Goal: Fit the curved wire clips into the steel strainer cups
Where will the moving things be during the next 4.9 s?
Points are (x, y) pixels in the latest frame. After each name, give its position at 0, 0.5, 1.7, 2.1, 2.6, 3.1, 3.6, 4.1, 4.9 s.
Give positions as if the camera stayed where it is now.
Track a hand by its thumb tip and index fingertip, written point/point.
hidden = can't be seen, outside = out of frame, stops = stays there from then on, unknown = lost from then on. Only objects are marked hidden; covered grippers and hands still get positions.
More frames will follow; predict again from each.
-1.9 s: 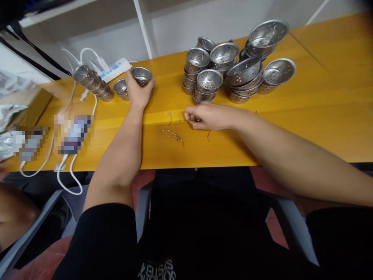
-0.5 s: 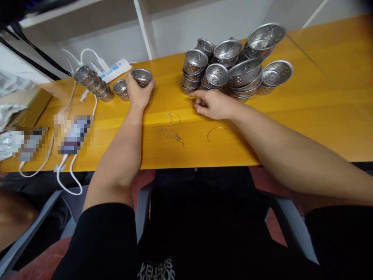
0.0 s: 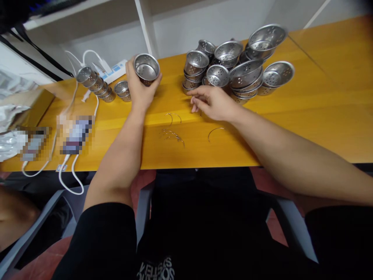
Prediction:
perforated steel strainer cup: (146, 69) (179, 83) (182, 83) (182, 87) (187, 83) (186, 88) (190, 91) (187, 92) (187, 93)
curved wire clip: (190, 97) (201, 81) (204, 70) (205, 67) (202, 75) (201, 77) (200, 82) (196, 87) (191, 95)
left hand: (160, 76)/(140, 58) (194, 93)/(177, 73) (192, 100)/(182, 69) (191, 106)/(182, 74) (193, 103)/(186, 69) (195, 104)/(186, 78) (202, 109)/(191, 79) (195, 109)/(192, 83) (197, 108)/(192, 83)
right hand: (186, 102)/(183, 99) (198, 77)/(189, 74) (208, 71)/(201, 72) (209, 73)/(203, 72) (197, 79)/(199, 78) (199, 79)/(197, 80) (190, 86)/(195, 84) (193, 86)/(193, 88) (187, 103)/(197, 94)

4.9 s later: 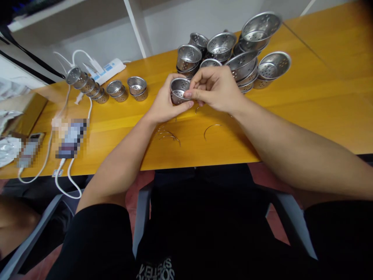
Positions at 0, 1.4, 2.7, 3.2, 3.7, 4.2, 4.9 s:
perforated steel strainer cup: (181, 90) (219, 23) (190, 48) stops
perforated steel strainer cup: (137, 86) (137, 86) (137, 86) (138, 84) (150, 84) (167, 84) (168, 86)
curved wire clip: hidden (202, 105) (202, 105) (200, 107) (199, 109) (202, 116) (190, 111)
left hand: (192, 106)/(185, 80) (180, 90)/(173, 67) (183, 89)/(175, 75) (149, 83)/(140, 72) unknown
right hand: (180, 101)/(190, 91) (193, 75)/(194, 61) (197, 56)/(190, 56) (184, 99)/(172, 97) (205, 109)/(202, 112) (207, 118)/(210, 120) (192, 115)/(191, 111)

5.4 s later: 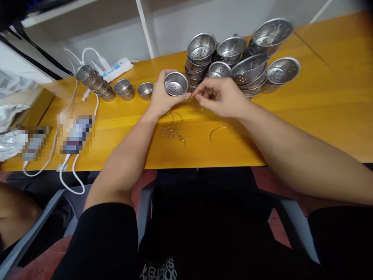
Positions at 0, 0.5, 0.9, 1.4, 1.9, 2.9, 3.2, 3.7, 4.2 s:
perforated steel strainer cup: (176, 85) (182, 87) (185, 85) (190, 86) (192, 89) (195, 90) (195, 90) (189, 91) (191, 92)
curved wire clip: (194, 96) (199, 82) (202, 77) (203, 76) (204, 76) (206, 82) (206, 83) (195, 93) (194, 96)
left hand: (189, 99)/(175, 73) (191, 101)/(183, 77) (193, 101)/(184, 74) (199, 99)/(188, 76) (203, 106)/(195, 76) (206, 109)/(197, 78) (206, 110)/(196, 78) (196, 107)/(195, 82) (200, 106)/(195, 82)
right hand: (188, 101)/(193, 100) (191, 87)/(197, 86) (197, 80)/(200, 81) (192, 84)/(202, 82) (192, 80)/(202, 81) (192, 82)/(196, 82) (191, 85)/(200, 86) (195, 99)/(197, 93) (192, 98)/(202, 94)

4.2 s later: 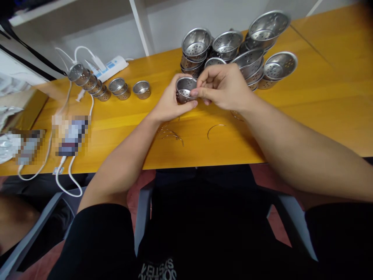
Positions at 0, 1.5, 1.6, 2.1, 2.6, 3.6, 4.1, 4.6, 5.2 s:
perforated steel strainer cup: (186, 89) (242, 14) (241, 15) (230, 37) (230, 38) (232, 36) stops
perforated steel strainer cup: (142, 89) (142, 89) (142, 89) (142, 89) (142, 89) (148, 86) (165, 82) stops
curved wire clip: (169, 116) (169, 116) (169, 116) (169, 116) (169, 116) (169, 116) (169, 116) (178, 120) (190, 126)
left hand: (196, 104)/(191, 79) (185, 91)/(180, 69) (184, 92)/(180, 73) (185, 92)/(182, 76) (182, 86)/(176, 73) (154, 97)/(142, 78) (168, 96)/(161, 74) (168, 98)/(163, 75) (176, 95)/(163, 81)
right hand: (187, 96)/(197, 92) (238, 36)/(242, 18) (236, 39)/(240, 23) (227, 47)/(234, 37) (233, 38)/(225, 37) (220, 50)/(213, 70) (181, 123)/(180, 124) (191, 114)/(187, 115) (199, 122)/(199, 124)

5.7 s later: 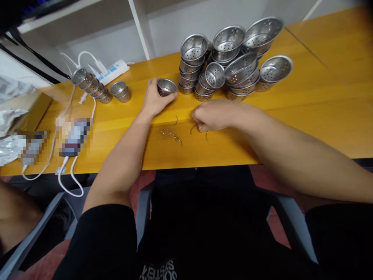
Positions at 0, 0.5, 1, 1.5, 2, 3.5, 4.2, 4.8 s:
perforated steel strainer cup: (167, 87) (164, 85) (170, 83) (175, 84) (180, 86) (185, 88) (184, 88) (179, 85)
curved wire clip: (193, 128) (182, 111) (183, 99) (195, 74) (201, 69) (194, 86) (188, 93) (183, 89)
left hand: (173, 98)/(165, 85) (175, 95)/(163, 77) (187, 90)/(168, 71) (187, 99)/(176, 72) (190, 102)/(181, 73) (190, 108)/(189, 77) (193, 107)/(190, 78) (187, 101)/(184, 74)
right hand: (201, 127)/(202, 126) (188, 121)/(183, 115) (178, 103)/(180, 101) (195, 78)/(191, 75) (200, 70)/(201, 78) (189, 96)/(195, 87) (186, 100)/(196, 91) (183, 98)/(189, 88)

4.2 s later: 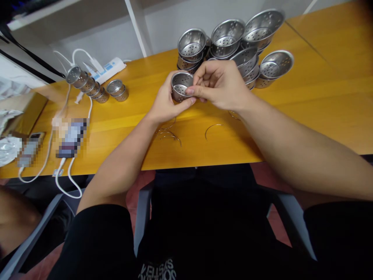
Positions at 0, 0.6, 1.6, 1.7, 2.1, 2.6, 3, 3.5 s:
curved wire clip: (186, 91) (180, 87) (179, 88) (178, 88) hidden hidden hidden hidden
left hand: (191, 106)/(187, 76) (185, 99)/(181, 72) (186, 102)/(181, 74) (185, 100)/(180, 74) (185, 102)/(177, 83) (183, 104)/(179, 85) (184, 100)/(177, 86) (182, 97)/(176, 84)
right hand: (184, 98)/(194, 89) (180, 96)/(187, 85) (183, 105)/(172, 92) (184, 103)/(172, 87) (187, 88)/(179, 68) (185, 89)/(176, 77) (182, 108)/(175, 110) (183, 112)/(179, 116)

